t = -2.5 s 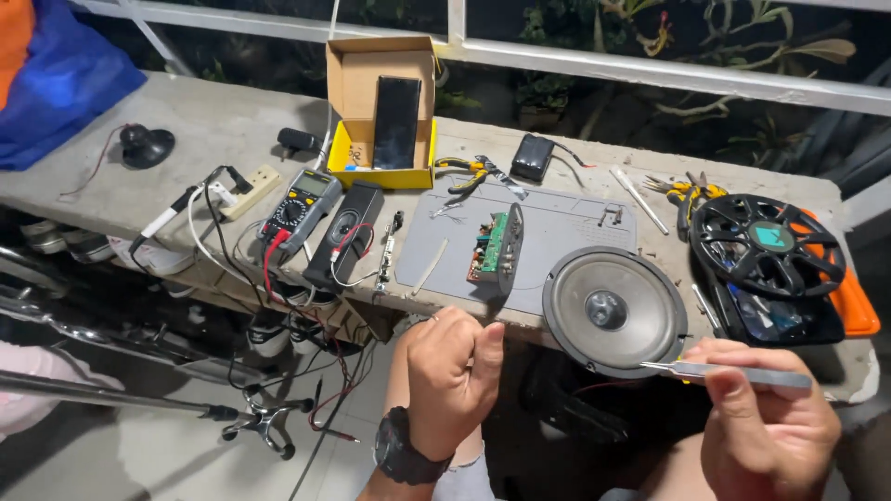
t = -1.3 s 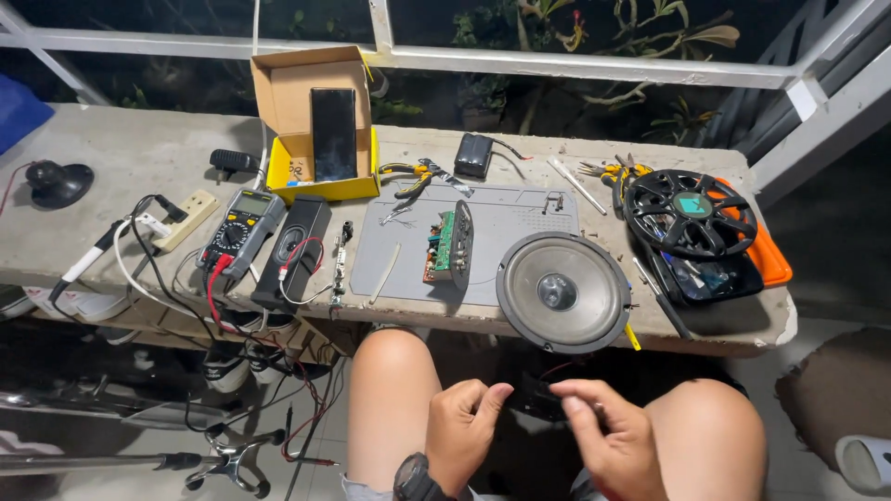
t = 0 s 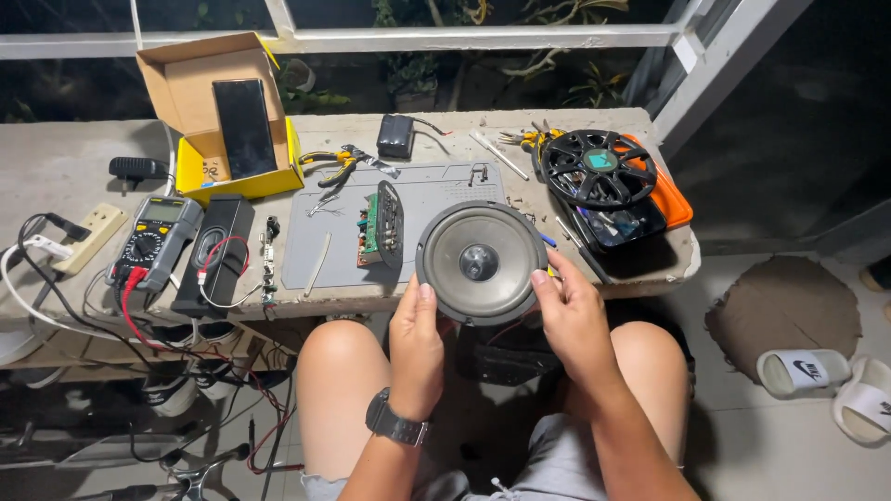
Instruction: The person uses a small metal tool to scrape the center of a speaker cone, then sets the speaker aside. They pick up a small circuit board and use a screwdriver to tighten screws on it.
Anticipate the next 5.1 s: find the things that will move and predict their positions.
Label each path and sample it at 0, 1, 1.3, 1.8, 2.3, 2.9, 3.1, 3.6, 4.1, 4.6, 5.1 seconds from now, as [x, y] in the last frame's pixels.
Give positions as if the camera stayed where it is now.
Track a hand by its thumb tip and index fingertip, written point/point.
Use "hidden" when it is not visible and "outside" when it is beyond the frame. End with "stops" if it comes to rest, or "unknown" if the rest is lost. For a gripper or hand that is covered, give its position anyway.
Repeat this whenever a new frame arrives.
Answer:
round gray speaker driver: [480, 263] [399, 327] [408, 340] [440, 366] [479, 347] [467, 364] [461, 365] [435, 352] [256, 368] outside outside
metal tweezers: hidden hidden hidden hidden [562, 398] hidden hidden hidden [363, 359] hidden hidden
left hand: [425, 283]/[424, 255] [346, 311]/[374, 299] [365, 307]/[403, 297] [423, 321]/[461, 324] [404, 318]/[470, 321] [388, 327]/[482, 321] [385, 335]/[480, 324] [361, 366]/[445, 315] [152, 444]/[257, 324] outside outside
right hand: [542, 276]/[542, 253] [562, 324]/[542, 323] [515, 347]/[499, 340] [459, 406]/[472, 327] [490, 395]/[515, 318] [467, 384]/[481, 323] [480, 373]/[472, 337] [476, 358]/[468, 302] [306, 359]/[293, 302] [306, 307]/[297, 276] [115, 358]/[103, 266]

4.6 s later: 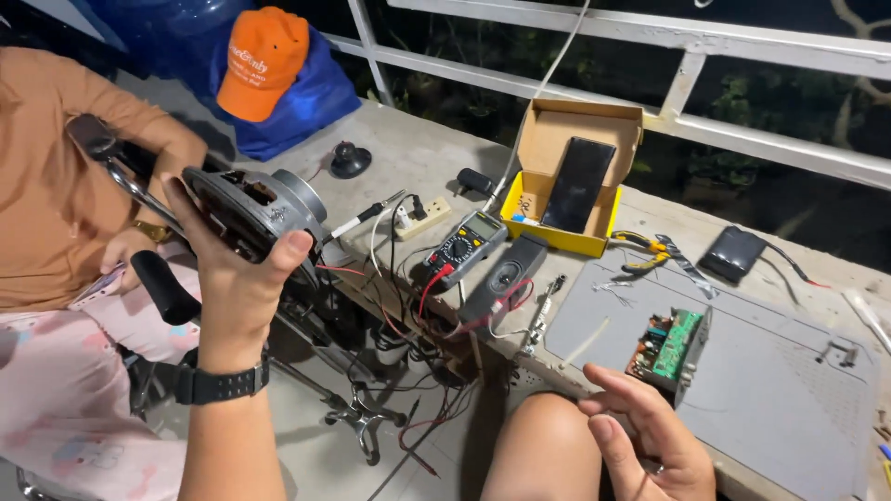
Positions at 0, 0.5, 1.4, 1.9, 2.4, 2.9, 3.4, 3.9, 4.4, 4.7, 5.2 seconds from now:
round gray speaker driver: [258, 223] [361, 196] [430, 103] [452, 122] [455, 125] [458, 131] [449, 134] stops
metal tweezers: hidden hidden [576, 152] hidden hidden hidden hidden hidden hidden [843, 472] [805, 429]
left hand: [299, 231]/[168, 184] [290, 188]/[348, 193] [469, 68]/[391, 82] [496, 110]/[420, 96] [500, 105]/[430, 96] [476, 87]/[420, 98] [460, 139]/[463, 131] outside unknown
right hand: [595, 413]/[595, 371] [441, 363]/[456, 276] [580, 146]/[552, 153] [585, 148]/[560, 150] [592, 148]/[568, 149] [600, 186]/[583, 180] [607, 229]/[602, 219] [716, 416]/[699, 393] outside/[862, 473] [824, 484]/[825, 461] [821, 454]/[835, 465]

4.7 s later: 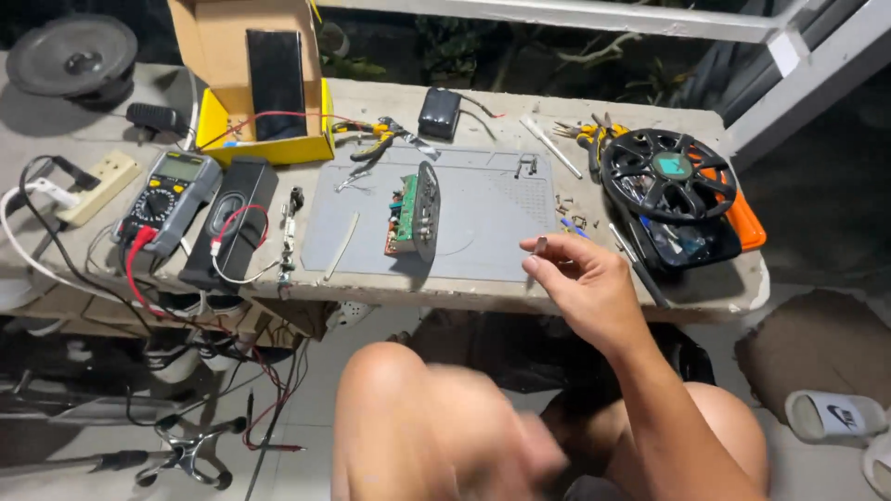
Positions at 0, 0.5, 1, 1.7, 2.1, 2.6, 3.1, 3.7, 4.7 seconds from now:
metal tweezers: [540, 246] [520, 230] [524, 235] [516, 230] stops
green circuit board with black faceplate: [415, 213] [415, 211] [409, 217] [403, 233] [430, 224] [432, 239] [428, 244] [431, 244] [439, 241]
black-handled screwdriver: [638, 266] [638, 266] [638, 266] [631, 252] [577, 233] [516, 248] [505, 258] [504, 254] [506, 247]
left hand: [491, 337]/[485, 348] [435, 213]/[398, 198] [420, 225]/[406, 200] [361, 225]/[377, 211] [378, 217]/[405, 222] [393, 221]/[414, 216] [410, 231]/[409, 219] [415, 230]/[419, 221] [441, 204]/[458, 208]
right hand: [528, 260]/[525, 243] [530, 242]/[538, 245] [556, 242]/[560, 243] [652, 295]/[647, 293] [604, 273]/[594, 242] [548, 266]/[535, 258] [541, 274]/[527, 266] [541, 270]/[520, 264] [539, 262]/[520, 247]

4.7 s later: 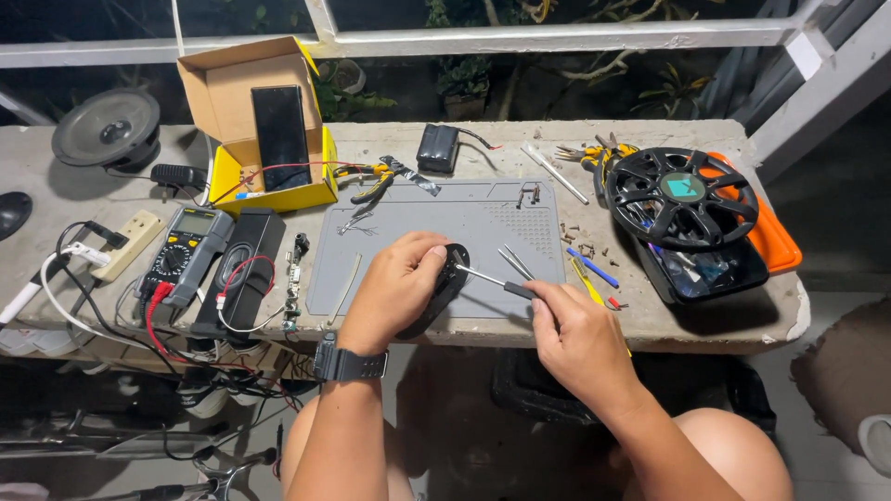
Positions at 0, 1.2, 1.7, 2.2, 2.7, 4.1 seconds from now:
left hand: [438, 249]/[457, 250] [423, 233]/[449, 229] [421, 229]/[447, 222] [423, 228]/[447, 223] [424, 228]/[447, 224] [429, 229]/[452, 233]
right hand: [543, 302]/[523, 287] [504, 291]/[515, 309] [510, 287]/[534, 315] [507, 293]/[511, 295] [502, 295]/[497, 285] [491, 189]/[488, 187]

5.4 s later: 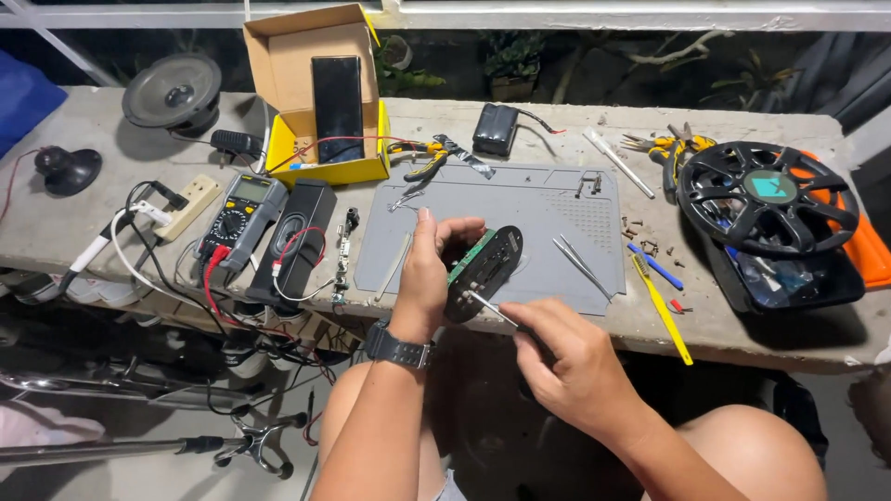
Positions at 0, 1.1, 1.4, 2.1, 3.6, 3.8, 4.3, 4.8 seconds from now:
green circuit board with black faceplate: [482, 271] [486, 267] [488, 260] [469, 252] stops
black-handled screwdriver: [507, 319] [499, 318] [489, 304] [481, 289] [489, 287] [484, 286] [577, 308] [641, 194]
left hand: [421, 212]/[485, 226] [425, 222]/[485, 230] [426, 224]/[482, 228] [393, 222]/[456, 219] [401, 221]/[462, 221] [401, 219]/[462, 220] stops
right hand: [524, 334]/[502, 310] [509, 323]/[484, 330] [534, 326]/[493, 293] [509, 292]/[490, 294] [501, 283]/[506, 293] [493, 291]/[487, 286] [470, 293]/[469, 288] [550, 179]/[547, 173]

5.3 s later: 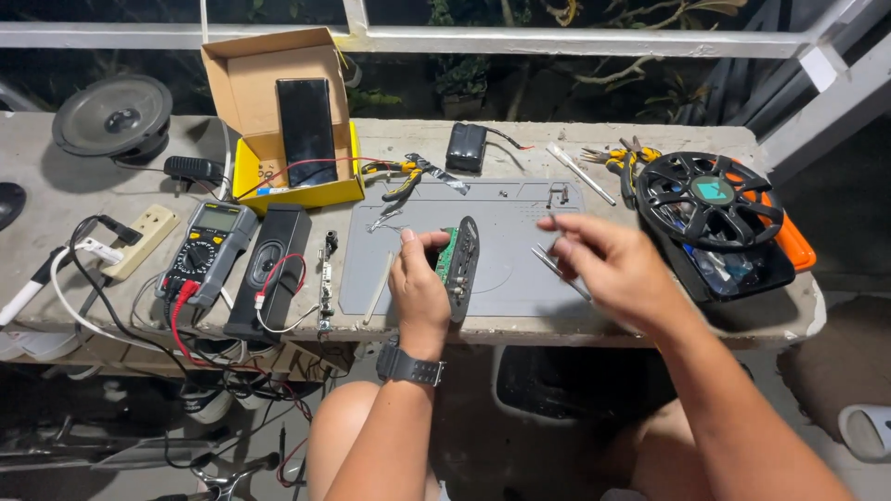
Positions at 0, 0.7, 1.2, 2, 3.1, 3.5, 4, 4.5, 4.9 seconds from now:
black-handled screwdriver: [568, 244] [502, 313] [502, 309] [491, 306] [486, 301] [487, 301] [486, 294] stops
right hand: [563, 249]/[543, 226] [514, 321]/[498, 315] [508, 312]/[495, 312] [505, 302]/[526, 320] [499, 303]/[502, 307] [495, 296]/[504, 306] [497, 291]/[505, 300] stops

